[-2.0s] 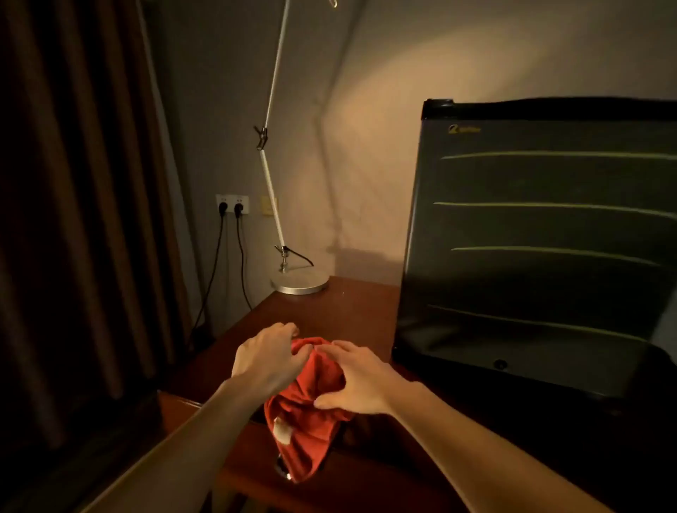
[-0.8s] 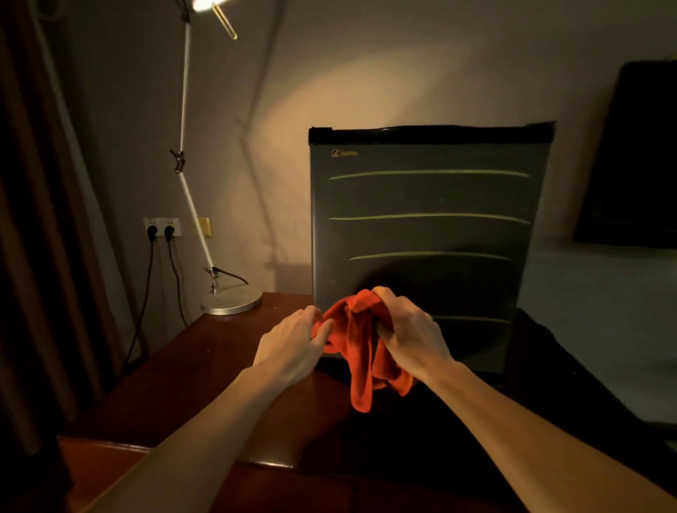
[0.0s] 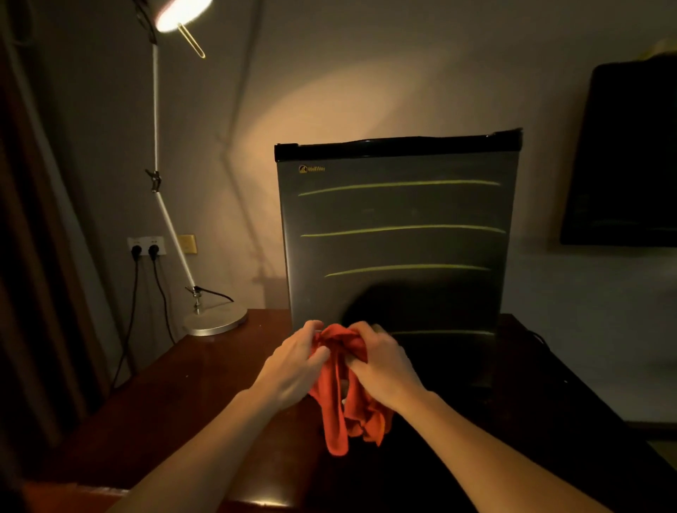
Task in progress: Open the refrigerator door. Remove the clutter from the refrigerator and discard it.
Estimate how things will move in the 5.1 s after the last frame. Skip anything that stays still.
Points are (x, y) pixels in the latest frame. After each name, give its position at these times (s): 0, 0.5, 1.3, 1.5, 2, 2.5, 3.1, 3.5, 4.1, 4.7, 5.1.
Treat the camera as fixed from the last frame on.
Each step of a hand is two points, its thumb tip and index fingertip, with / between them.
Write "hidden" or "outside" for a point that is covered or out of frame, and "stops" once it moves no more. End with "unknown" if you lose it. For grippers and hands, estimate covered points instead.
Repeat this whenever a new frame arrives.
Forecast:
red cloth: (347, 389) (241, 433) (241, 433) (241, 433) (241, 433) (241, 433) (241, 433) (241, 433) hidden hidden hidden
mini fridge door: (397, 259) (397, 259) (407, 256) (397, 258) (419, 307) (616, 360) outside outside outside stops
left hand: (327, 347)/(329, 330) (250, 343)/(249, 341) (266, 349)/(267, 336) (260, 357)/(260, 345) (263, 413)/(276, 394) (427, 427)/(427, 406) (570, 443)/(562, 398) (597, 407)/(588, 362) (631, 381)/(627, 352) outside/(673, 182) outside
right hand: (342, 355)/(345, 334) (250, 370)/(250, 347) (287, 341)/(282, 327) (269, 376)/(268, 340) (260, 442)/(267, 392) outside/(442, 412) outside outside outside outside outside

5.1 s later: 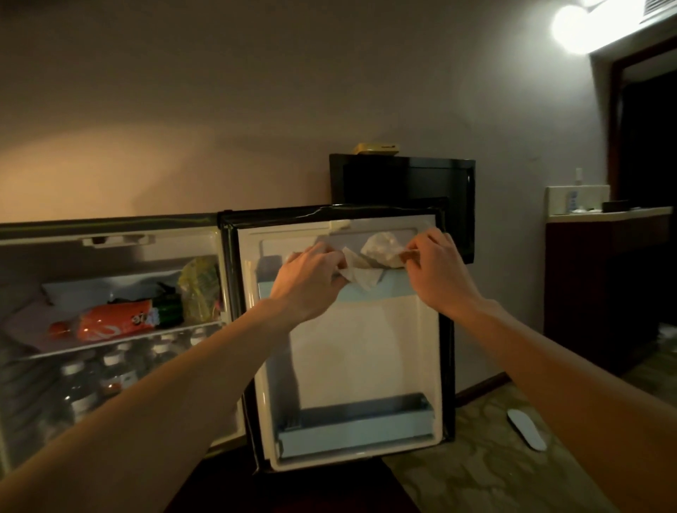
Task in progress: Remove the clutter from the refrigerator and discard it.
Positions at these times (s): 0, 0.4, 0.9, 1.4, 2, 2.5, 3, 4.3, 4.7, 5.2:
crumpled white tissue: (360, 270) (346, 260) (352, 269) (460, 473) outside outside hidden hidden hidden hidden
crumpled white tissue: (386, 250) (413, 270) (412, 299) (527, 475) outside outside hidden hidden hidden hidden
left hand: (349, 272)/(346, 268) (328, 264)/(326, 261) (331, 260)/(332, 262) (464, 412)/(470, 416) outside outside outside (319, 405)/(312, 372) (286, 342)/(283, 329) (297, 346)/(296, 327)
right hand: (410, 254)/(409, 253) (409, 282)/(416, 281) (414, 297)/(418, 295) (516, 469)/(529, 472) outside outside outside (348, 373)/(353, 331) (301, 277)/(306, 246) (296, 259)/(300, 266)

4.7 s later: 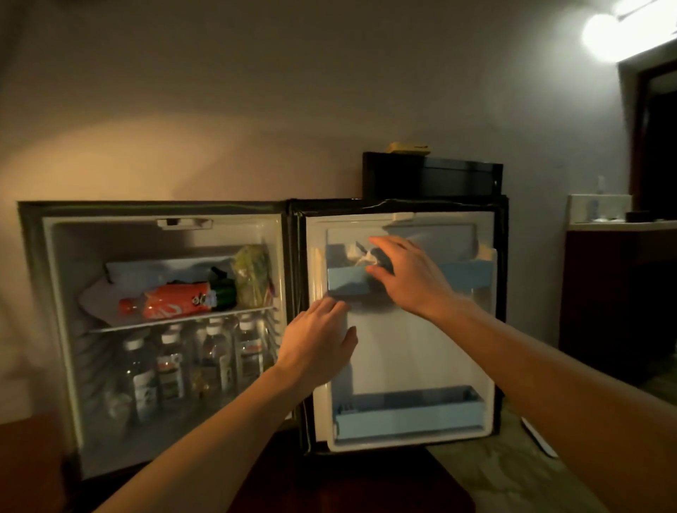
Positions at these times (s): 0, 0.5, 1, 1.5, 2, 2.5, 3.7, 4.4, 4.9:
crumpled white tissue: (361, 255) (354, 254) (442, 329) outside outside outside hidden hidden hidden
left hand: (356, 325)/(350, 314) (363, 330)/(358, 313) (427, 367)/(418, 347) outside outside outside (374, 464)/(354, 422) (164, 445)/(155, 418) (149, 440)/(131, 424)
right hand: (370, 264)/(372, 235) (360, 248)/(362, 255) (458, 311)/(460, 315) outside outside outside (388, 451)/(387, 398) (226, 415)/(235, 392) (195, 415)/(212, 385)

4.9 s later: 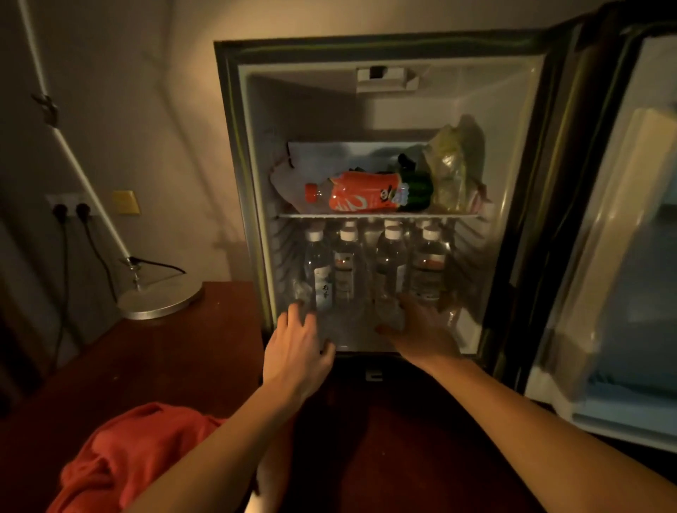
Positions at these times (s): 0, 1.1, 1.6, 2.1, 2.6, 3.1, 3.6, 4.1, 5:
translucent white plastic wrapper: (301, 293) (300, 295) (318, 296) (391, 339) outside outside outside outside hidden
clear plastic wrapper: (389, 307) (383, 285) (396, 328) (487, 341) outside hidden hidden outside hidden
left hand: (334, 337)/(316, 315) (315, 318)/(308, 313) (323, 324)/(317, 332) (376, 358)/(381, 309) outside outside outside outside outside
right hand: (377, 324)/(391, 296) (374, 298)/(372, 301) (407, 319)/(405, 324) (496, 347)/(488, 339) outside unknown

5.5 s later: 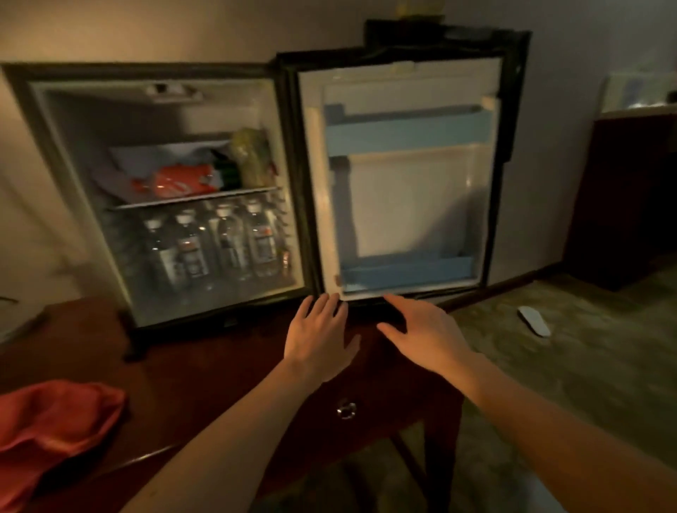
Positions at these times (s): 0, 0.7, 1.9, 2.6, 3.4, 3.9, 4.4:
yellow and clear snack wrapper: (286, 262) (286, 262) (268, 250) (228, 228) (244, 227) (248, 233) (307, 278)
orange-labeled drink bottle: (185, 180) (185, 180) (185, 180) (185, 180) (183, 173) (154, 175) (222, 262)
left hand: (364, 331)/(348, 293) (233, 293)/(221, 276) (205, 280)/(197, 268) (178, 221)/(171, 204) (185, 193)/(159, 168) (166, 191)/(130, 164) (228, 276)/(199, 247)
right hand: (378, 319)/(385, 286) (256, 276)/(260, 258) (263, 257)/(268, 257) (235, 221)/(242, 207) (254, 218)/(252, 208) (257, 223)/(258, 213) (318, 269)/(319, 259)

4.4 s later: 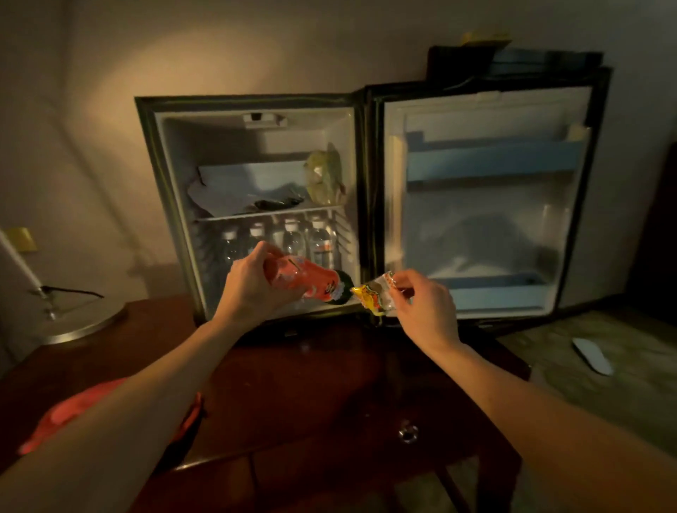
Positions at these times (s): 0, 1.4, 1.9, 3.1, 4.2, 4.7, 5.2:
yellow and clear snack wrapper: (373, 296) outside outside hidden hidden hidden hidden
orange-labeled drink bottle: (307, 277) outside outside outside hidden hidden hidden
left hand: (308, 291)/(283, 261) outside outside outside (308, 282)/(291, 246) (261, 251)/(245, 226) (248, 223)/(236, 198)
right hand: (390, 288)/(391, 279) outside outside outside (331, 284)/(330, 239) (289, 243)/(290, 210) (276, 214)/(274, 183)

